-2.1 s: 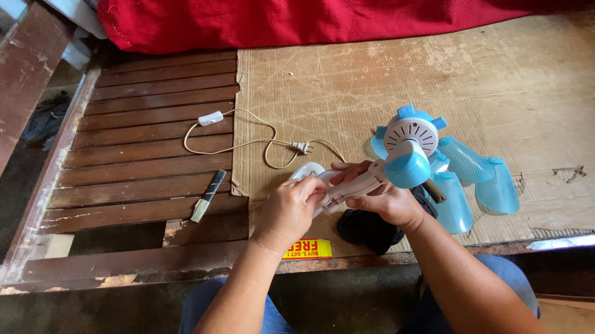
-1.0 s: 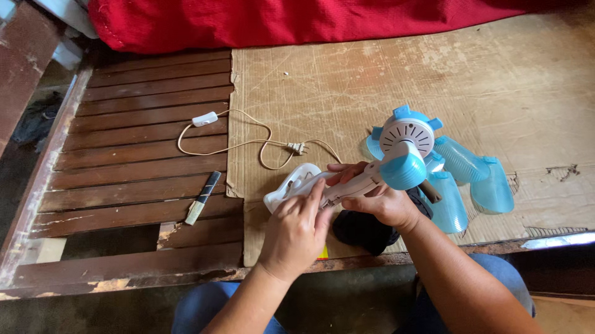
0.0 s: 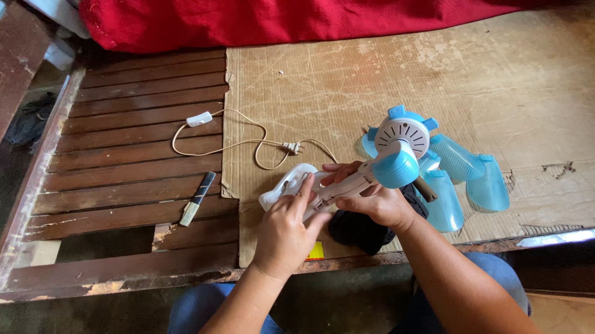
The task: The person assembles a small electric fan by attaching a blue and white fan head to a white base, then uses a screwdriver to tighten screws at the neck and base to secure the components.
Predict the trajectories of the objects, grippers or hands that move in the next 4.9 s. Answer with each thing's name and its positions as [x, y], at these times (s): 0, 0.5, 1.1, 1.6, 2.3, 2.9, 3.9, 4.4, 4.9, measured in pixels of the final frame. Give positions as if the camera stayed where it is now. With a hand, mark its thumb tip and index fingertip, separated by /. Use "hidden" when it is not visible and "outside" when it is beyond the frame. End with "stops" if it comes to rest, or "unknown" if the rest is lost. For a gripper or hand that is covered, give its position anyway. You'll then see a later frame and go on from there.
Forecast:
blue and white electric fan: [373, 172] [357, 155] [329, 150] [304, 168] [313, 165] stops
knife with dark handle: [422, 187] [422, 187] [422, 187] [422, 187] [398, 168] [425, 165] [388, 244] [381, 251] [373, 248]
left hand: [325, 213]/[310, 174] [321, 202]/[314, 185] [321, 201]/[314, 182] [321, 201]/[313, 193] [320, 201]/[312, 190] [322, 199]/[311, 184] stops
right hand: [339, 206]/[331, 183] [327, 192]/[326, 173] [319, 189]/[323, 177] [310, 194]/[320, 180] [395, 184]/[401, 159] [430, 181]/[437, 174] [404, 260]/[402, 235] [398, 266]/[398, 245] [396, 260]/[393, 253]

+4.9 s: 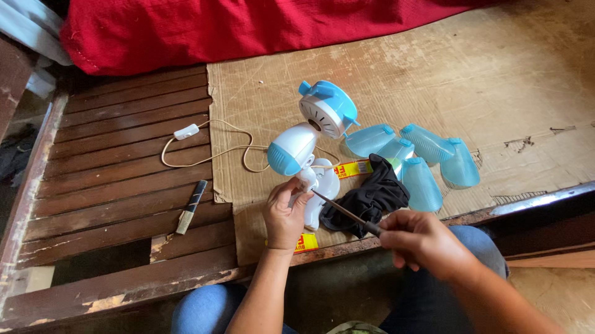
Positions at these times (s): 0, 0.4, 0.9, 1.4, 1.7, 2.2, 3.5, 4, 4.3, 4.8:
blue and white electric fan: [300, 158] [303, 158] [312, 155] [308, 153] [308, 153] [310, 154] stops
knife with dark handle: [359, 221] [360, 218] [367, 216] [363, 219] [362, 222] [361, 221] [365, 215] [364, 215] [363, 212] [366, 209]
right hand: [383, 239]/[380, 235] [386, 239]/[383, 220] [398, 237]/[393, 221] [390, 247]/[387, 230] [383, 239]/[386, 249] [380, 236]/[386, 247] [397, 237]/[395, 221] [392, 230]/[387, 228] [391, 231]/[392, 219] [395, 228]/[399, 219]

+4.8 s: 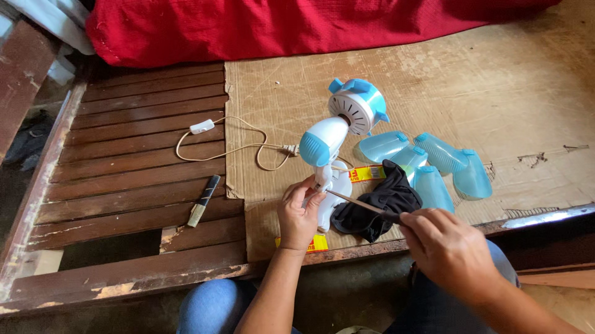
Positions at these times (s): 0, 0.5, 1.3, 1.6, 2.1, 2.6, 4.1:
right hand: [405, 231]/[409, 222] [405, 237]/[407, 228] [402, 237]/[402, 225] [399, 227]/[397, 235] [405, 240]/[404, 225] [403, 238]/[403, 226] [400, 237]/[399, 229]

